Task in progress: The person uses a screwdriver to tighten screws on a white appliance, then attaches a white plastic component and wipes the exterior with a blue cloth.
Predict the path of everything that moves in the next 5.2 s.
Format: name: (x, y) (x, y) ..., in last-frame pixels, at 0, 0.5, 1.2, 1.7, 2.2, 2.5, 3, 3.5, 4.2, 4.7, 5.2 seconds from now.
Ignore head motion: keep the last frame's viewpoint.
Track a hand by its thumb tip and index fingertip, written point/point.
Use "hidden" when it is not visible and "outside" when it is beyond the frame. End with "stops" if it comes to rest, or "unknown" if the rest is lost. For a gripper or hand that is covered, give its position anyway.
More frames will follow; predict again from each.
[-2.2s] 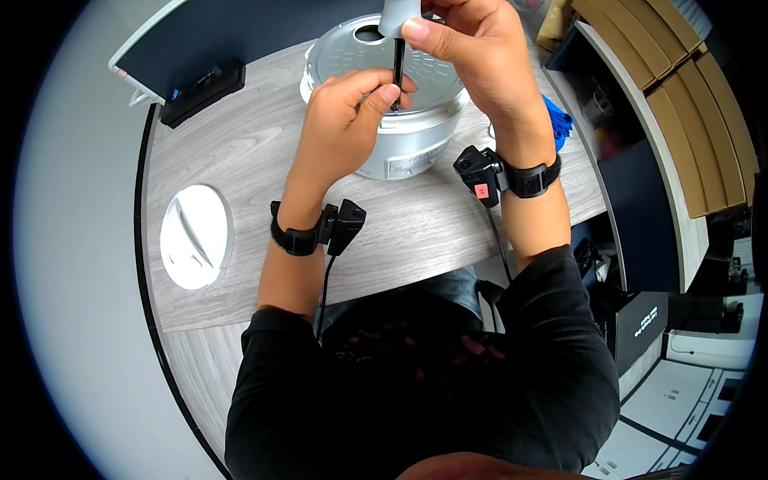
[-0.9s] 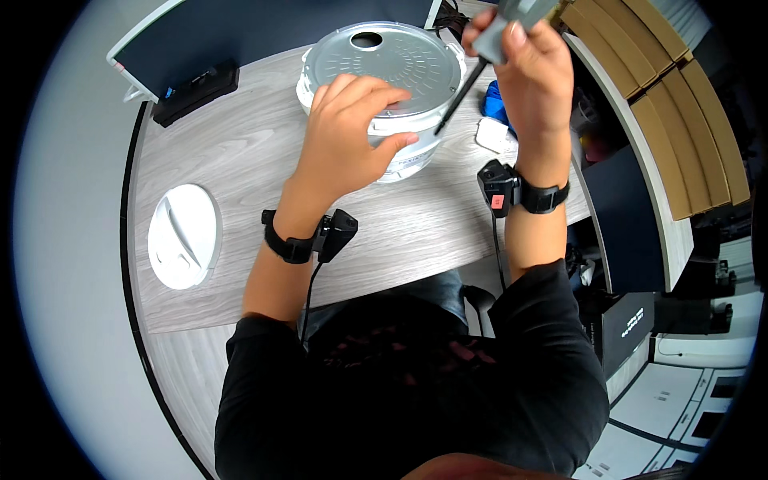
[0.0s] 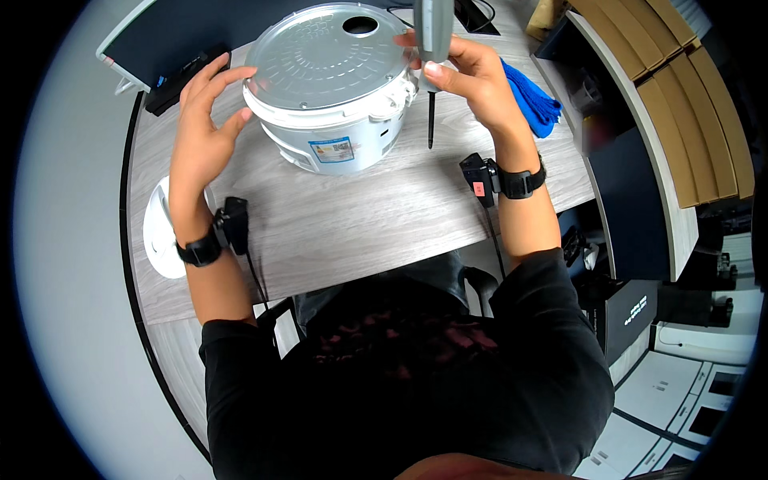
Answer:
gray-handled screwdriver: (432, 66) (423, 88) (439, 83) (426, 107) stops
small white plastic hinge cover: (494, 112) (494, 112) (494, 112) (494, 112) (494, 112) (494, 111) (483, 106) (423, 140) (373, 150) (370, 139) (370, 125)
left hand: (255, 116)/(259, 75) (326, 126)/(331, 80) (342, 106)/(357, 78) (416, 168)/(428, 146) (428, 178)/(437, 154) (443, 174)/(450, 144) (420, 172)/(427, 139) (390, 165)/(404, 134) (340, 158)/(347, 152) (340, 149)/(343, 141) (344, 138)/(338, 129)
right hand: (418, 69)/(403, 46) (411, 81)/(400, 59) (422, 78)/(435, 86) (409, 99)/(429, 106) (499, 102)/(505, 97) (501, 133)/(507, 115) (503, 109)/(503, 105) (432, 149)/(434, 137) (407, 144)/(403, 132) (409, 132)/(403, 123) (398, 121)/(399, 108)

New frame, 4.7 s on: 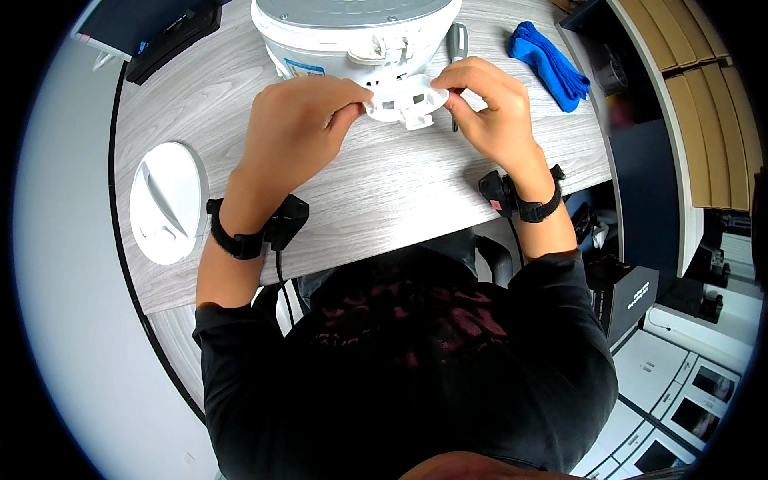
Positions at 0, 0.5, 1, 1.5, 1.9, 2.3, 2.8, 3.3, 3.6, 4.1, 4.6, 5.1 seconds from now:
small white plastic hinge cover: (404, 101) (404, 84) (396, 71) (392, 72) (397, 66) (393, 62) (392, 61) (391, 71) (388, 74) (399, 67) stops
left hand: (358, 110)/(363, 100) (363, 97)/(357, 86) (364, 91)/(346, 86) (380, 72)/(370, 18) (380, 72)/(384, 21) (384, 71)/(384, 18) (386, 68)/(383, 23) (364, 75)/(380, 19) (357, 69)/(376, 22) (270, 135)/(254, 74) (164, 245)/(135, 224) (183, 245)/(140, 217)
right hand: (439, 94)/(435, 84) (427, 80)/(431, 66) (417, 71)/(429, 62) (413, 69)/(431, 63) (428, 66)/(444, 57) (415, 72)/(421, 2) (414, 63)/(422, 9) (416, 68)/(420, 9) (420, 67)/(418, 8) (350, 129)/(327, 86) (203, 176)/(187, 135) (180, 169)/(180, 123)

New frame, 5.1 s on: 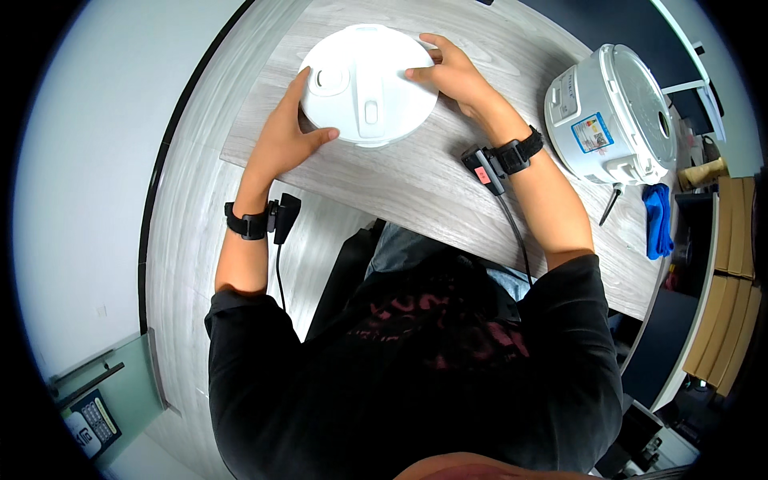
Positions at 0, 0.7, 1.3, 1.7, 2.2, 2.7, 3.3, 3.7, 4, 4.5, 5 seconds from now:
round white lid: (368, 85) (385, 104) (443, 57) (571, 64) (667, 121) (651, 110) (636, 110) (616, 101) (605, 98) (608, 134) (666, 196)
left hand: (338, 131)/(311, 68) (318, 90)/(301, 26) (330, 55)/(321, 31) (466, 77)/outside (625, 38)/outside (628, 25)/outside (589, 26)/outside (594, 36)/outside (581, 37)/outside (602, 79)/(597, 7) (589, 237)/(655, 203)
right hand: (402, 71)/(419, 37) (434, 42)/(439, 26) (511, 33)/(493, 36) (655, 103)/(626, 50) (721, 185)/(704, 137) (697, 172)/(692, 145) (688, 178)/(687, 150) (701, 132)/(707, 98) (672, 96)/(664, 62) (679, 115)/(667, 82) (663, 231)/(687, 200)

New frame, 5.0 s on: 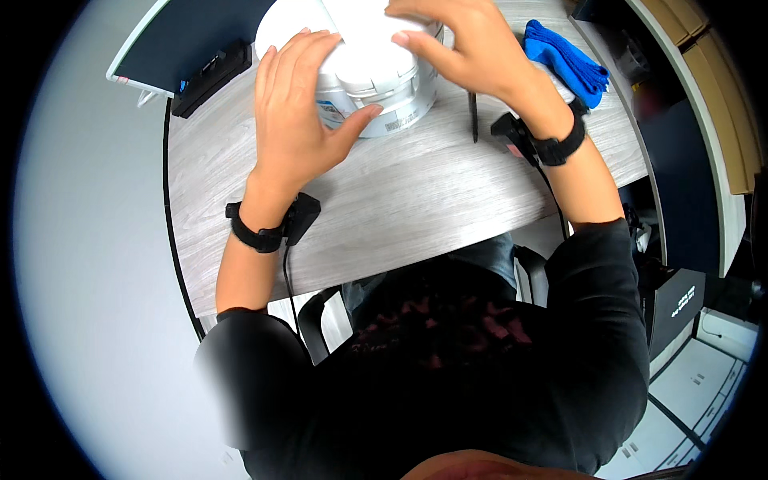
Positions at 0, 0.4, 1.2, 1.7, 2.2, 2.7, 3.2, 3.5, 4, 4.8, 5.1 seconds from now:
gray-handled screwdriver: (473, 98) (473, 98) (473, 98) (473, 98) (473, 98) (473, 98) (468, 79) (491, 72) (602, 140) (577, 139) (557, 124)
round white lid: (342, 26) (344, 36) (343, 39) (347, 35) (345, 35) (348, 28) (362, 26) stops
small metal screw: hidden hidden hidden hidden hidden hidden hidden hidden (541, 123) (486, 135) (459, 141)
left hand: (370, 98)/(338, 37) (379, 99)/(349, 49) (377, 96)/(350, 50) (365, 113)/(342, 65) (356, 113)/(332, 61) (369, 104)/(343, 55) (433, 81)/(393, 30) (439, 80)/(408, 31) (524, 132)/(526, 112) (488, 129)/(490, 127) (450, 139)/(456, 132)
right hand: (407, 38)/(402, 3) (413, 89)/(391, 18) (414, 75)/(397, 15) (400, 106)/(383, 35) (398, 103)/(384, 41) (487, 65)/(483, 29) (453, 61)/(477, 29) (484, 50)/(495, 25) (620, 124)/(633, 106) (600, 129)/(615, 124) (589, 112)/(599, 99)

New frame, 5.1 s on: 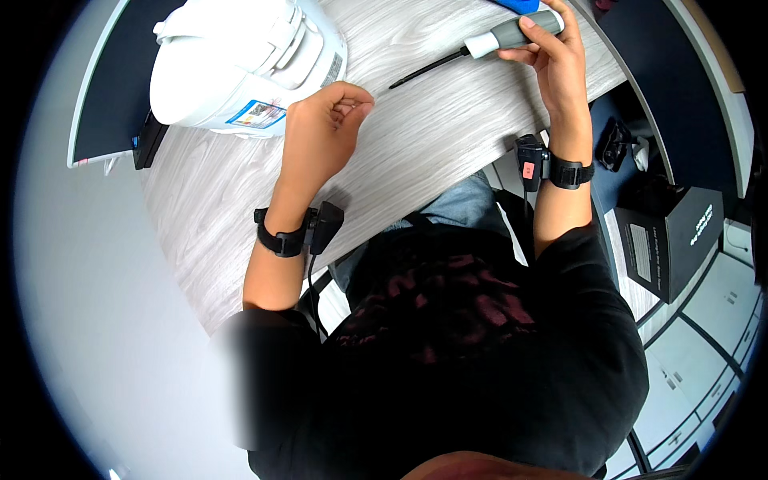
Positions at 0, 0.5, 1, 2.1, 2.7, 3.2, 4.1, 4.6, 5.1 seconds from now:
gray-handled screwdriver: (481, 46) (446, 53) (437, 58) (450, 32) (444, 5) outside outside outside outside
small metal screw: (373, 104) (358, 106) (353, 110) (348, 61) (330, 23) (318, 11) hidden hidden hidden
left hand: (364, 105)/(368, 96) (355, 110)/(357, 96) (351, 113)/(354, 97) (295, 103)/(276, 70) (256, 73)/(217, 52) (266, 68)/(224, 49) (270, 62)/(229, 44) stops
right hand: (525, 19)/outside (498, 19)/(510, 2) (489, 20)/(504, 5) (514, 12)/(513, 9) (525, 3)/outside outside outside outside outside

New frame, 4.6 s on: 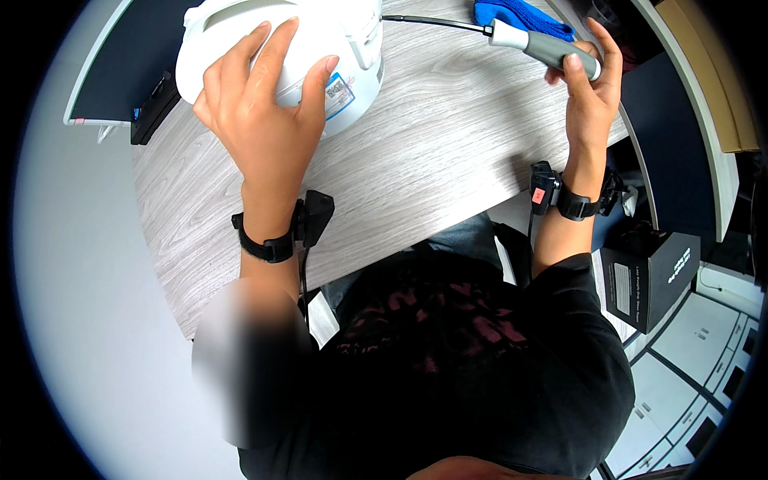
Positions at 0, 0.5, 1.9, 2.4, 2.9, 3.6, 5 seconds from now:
right hand: (574, 53)/(579, 21) (574, 46)/(574, 24) (577, 39)/(576, 19) (577, 43)/(575, 21) (576, 45)/(571, 20) (573, 50)/(573, 27) (559, 57)/(560, 31)

